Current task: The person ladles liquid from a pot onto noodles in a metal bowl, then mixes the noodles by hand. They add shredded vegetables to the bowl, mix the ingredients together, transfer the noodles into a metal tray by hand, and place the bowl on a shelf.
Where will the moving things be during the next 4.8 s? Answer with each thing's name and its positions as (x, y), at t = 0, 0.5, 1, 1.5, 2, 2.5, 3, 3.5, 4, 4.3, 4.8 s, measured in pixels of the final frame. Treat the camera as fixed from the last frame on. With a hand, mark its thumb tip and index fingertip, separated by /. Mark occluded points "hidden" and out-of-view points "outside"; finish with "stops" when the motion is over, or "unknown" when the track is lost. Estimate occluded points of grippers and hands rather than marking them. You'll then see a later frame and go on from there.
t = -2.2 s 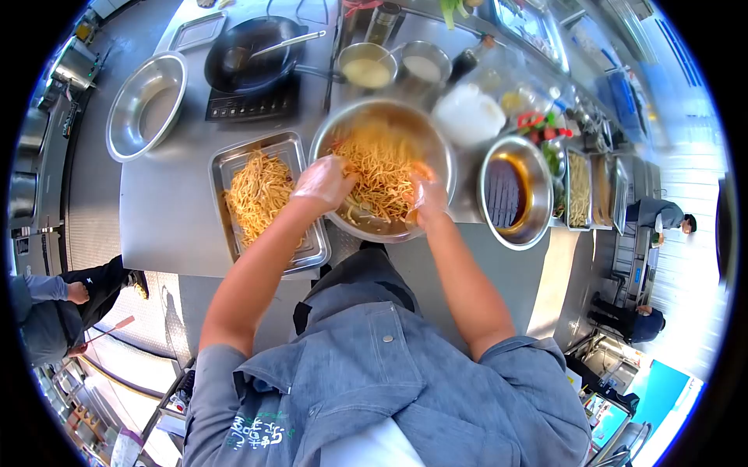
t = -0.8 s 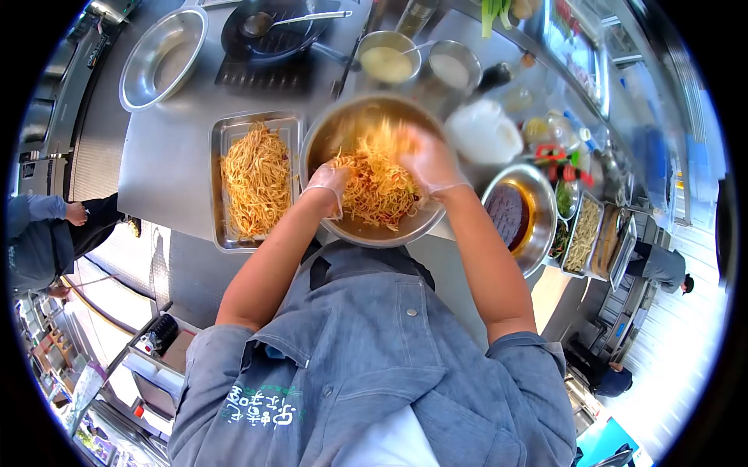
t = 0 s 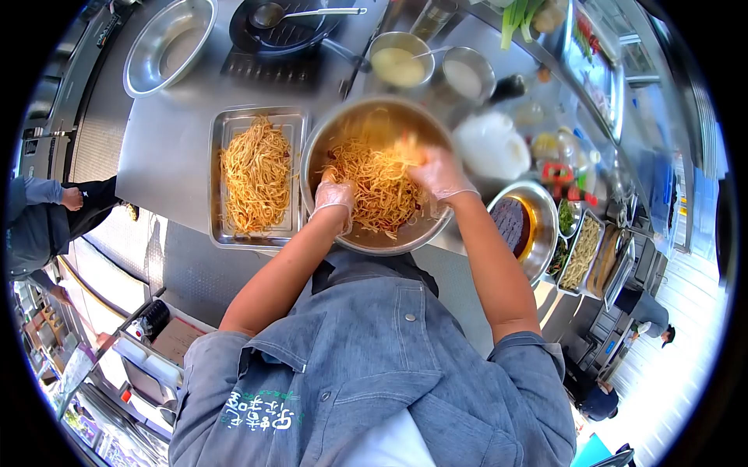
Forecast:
bunch of seasoned noodles: (376, 177) (382, 169) (426, 123) (437, 120) (398, 126) (248, 123) (254, 166) (257, 164) (258, 172) (257, 176) (257, 170)
noodles with shredded vegetables: (379, 201) (391, 210) (384, 179) stops
left hand: (350, 184)/(336, 168) (385, 183)/(369, 153) (369, 155)/(386, 120) (385, 161)/(391, 138) (323, 174)/(337, 152) (167, 206)/(174, 174) (220, 235)/(212, 210) (213, 218)/(207, 198) (214, 164)/(215, 150) (209, 194)/(207, 182) (222, 222)/(219, 210)
right hand: (407, 169)/(411, 149) (384, 167)/(391, 148) (374, 150)/(403, 110) (395, 133)/(410, 96) (347, 134)/(360, 104) (137, 204)/(150, 169) (199, 189)/(212, 158) (226, 190)/(234, 160) (223, 215)/(219, 199) (223, 238)/(226, 231) (224, 221)/(223, 206)

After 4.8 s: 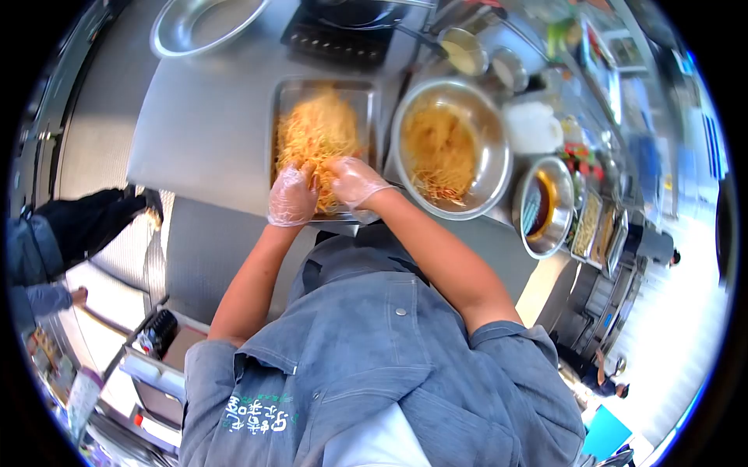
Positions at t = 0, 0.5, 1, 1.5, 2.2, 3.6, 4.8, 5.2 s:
noodles with shredded vegetables: (439, 154) (439, 154) (439, 154) (439, 154) (439, 154) (439, 154) (423, 159) (432, 165)
handful of shredded green vegetables: hidden hidden (569, 178) (569, 178) (570, 173) (542, 164) hidden hidden
left hand: (311, 185)/(308, 170) (355, 176)/(356, 164) (396, 159)/(392, 149) (440, 151)/(428, 150) (453, 167)/(444, 169) (390, 182)/(381, 175) (393, 175)/(383, 173) (422, 170)/(404, 173)
right hand: (325, 179)/(317, 164) (354, 152)/(346, 146) (589, 185)/(587, 182) (599, 191)/(599, 189) (587, 180)/(588, 173) (569, 184)/(567, 168) (428, 133)/(431, 112) (471, 146)/(462, 133)

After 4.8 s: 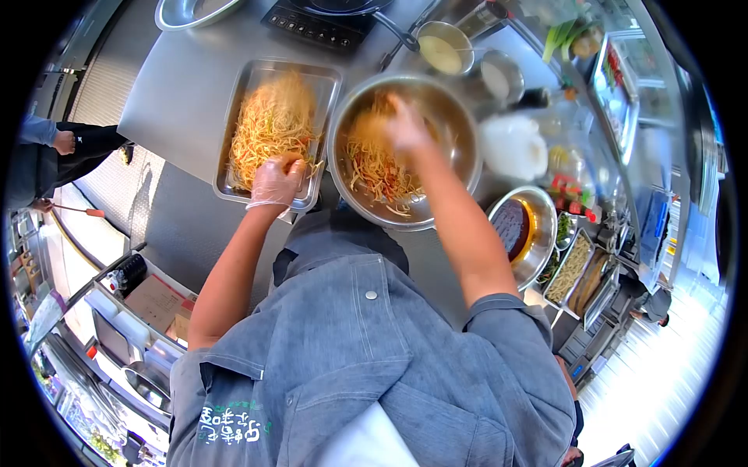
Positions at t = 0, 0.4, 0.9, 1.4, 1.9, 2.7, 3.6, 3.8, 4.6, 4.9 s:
large steel mixing bowl: (404, 152) (403, 151) (403, 151) (402, 143) (403, 144) (399, 141) (398, 144) (398, 143) (308, 98) (210, 119)
noodles with shredded vegetables: (381, 158) (384, 165) (386, 163) (385, 158) (407, 167) (387, 163) (391, 165) (386, 166) (302, 135) (185, 156)
handful of shredded green vegetables: hidden hidden (405, 171) (388, 163) hidden hidden hidden hidden hidden hidden
left hand: (307, 163)/(303, 160) (345, 165)/(330, 165) (341, 162)/(325, 166) (342, 163)/(330, 160) (339, 161)/(331, 160) (334, 162)/(329, 161) (341, 161)/(337, 159) (342, 160)/(340, 161) (254, 189)/(253, 192) (123, 234)/(129, 234)
right hand: (370, 127)/(384, 105) (413, 149)/(407, 133) (387, 102)/(396, 108) (377, 111)/(384, 111) (409, 173)/(406, 148) (373, 129)/(372, 124) (427, 151)/(432, 143) (411, 147)/(422, 145) (273, 132)/(307, 102) (95, 174)/(108, 138)

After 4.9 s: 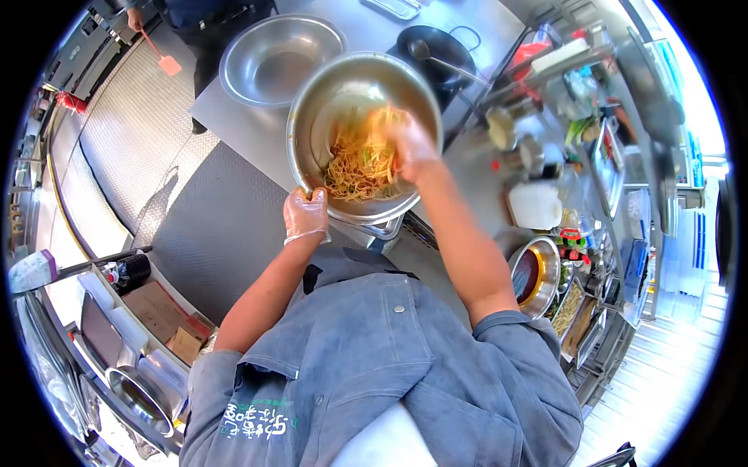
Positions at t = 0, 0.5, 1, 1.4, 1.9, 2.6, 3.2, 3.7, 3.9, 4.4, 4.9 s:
large steel mixing bowl: (365, 138) (339, 141) (332, 137) (322, 141) (290, 154) (275, 161) (274, 160) (282, 163) (275, 164) (275, 158) (268, 157)
noodles with shredded vegetables: (363, 155) (339, 167) (313, 166) (330, 150) (419, 115) (373, 154) (372, 155) (375, 162) (372, 163) (372, 159) (365, 165)
left hand: (323, 186)/(318, 190) (289, 190)/(288, 193) (293, 187)/(293, 189) (277, 189)/(277, 190) (244, 204)/(243, 207) (237, 210)/(239, 211) (237, 211)/(237, 209) (241, 209)/(244, 210) (236, 211)/(239, 212) stops
right hand: (382, 124)/(389, 109) (323, 156)/(349, 121) (306, 164)/(320, 139) (351, 122)/(344, 121) (418, 108)/(410, 112) (378, 169)/(387, 157) (372, 177)/(378, 169) (395, 147)/(396, 140) (392, 144)/(394, 137) (375, 180)/(384, 170) (385, 166)/(389, 160)

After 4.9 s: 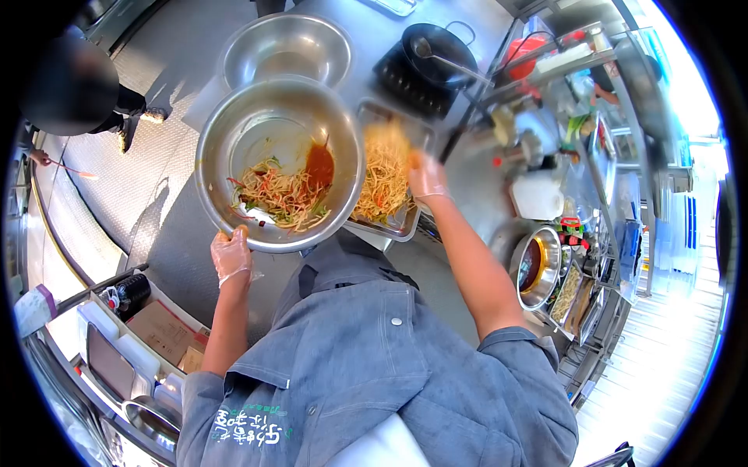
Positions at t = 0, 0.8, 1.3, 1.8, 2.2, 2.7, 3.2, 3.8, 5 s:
large steel mixing bowl: (279, 163) (374, 126) (402, 138) (416, 132) (436, 131) (430, 124) (388, 126) (304, 121) (302, 115)
noodles with shredded vegetables: (385, 167) (433, 186) (433, 186) (433, 186) (433, 186) (438, 165) (413, 166) (382, 167) (388, 165)
left hand: (246, 227)/(249, 231) (316, 203)/(316, 209) (345, 211)/(340, 223) (361, 207)/(353, 230) (392, 193)/(386, 191) (393, 183)/(389, 184) (348, 190)/(344, 202) (256, 188)/(254, 197) (245, 174)/(245, 183)
right hand: (410, 168)/(414, 162) (362, 105)/(359, 96) (383, 153)/(375, 143) (390, 179)/(385, 158) (404, 180)/(391, 171) (431, 157)/(425, 142) (436, 154)/(439, 134) (406, 148)/(407, 131) (397, 176)/(391, 166)

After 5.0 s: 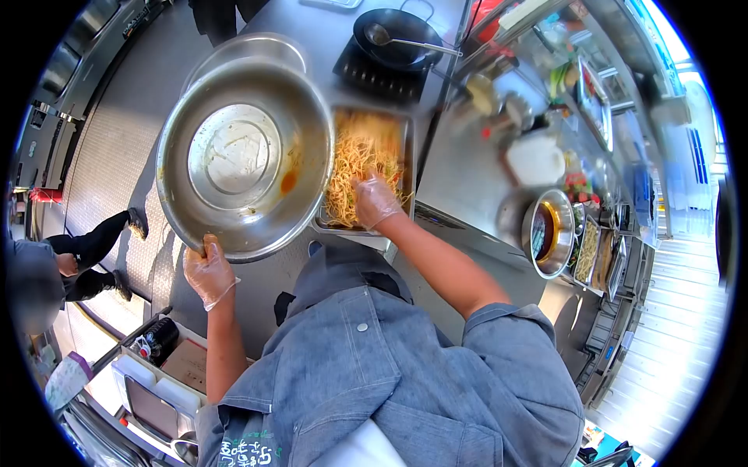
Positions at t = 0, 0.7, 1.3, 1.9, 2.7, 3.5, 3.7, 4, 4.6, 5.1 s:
large steel mixing bowl: (245, 160) (257, 157) (262, 145) (353, 112) (424, 119) (443, 134) (430, 130) (410, 111) (230, 181) (212, 216)
noodles with shredded vegetables: (365, 168) (367, 170) (365, 168) (364, 192) (364, 192) (364, 192) (364, 192) (366, 179) (363, 169) (364, 170)
left hand: (208, 237)/(212, 244) (221, 229)/(225, 238) (224, 229)/(230, 237) (279, 194)/(277, 184) (354, 172)/(352, 147) (354, 190)/(354, 183) (335, 189)/(330, 183) (308, 181)/(302, 164) (199, 263)/(204, 273) (198, 285)/(203, 289)
right hand: (368, 184)/(361, 175) (393, 141)/(391, 132) (381, 170)/(373, 161) (354, 140)/(352, 132) (387, 157)/(381, 151) (408, 145)/(408, 141) (400, 165)/(396, 160) (370, 160)/(374, 167) (383, 154)/(389, 151) (371, 166)/(380, 164)

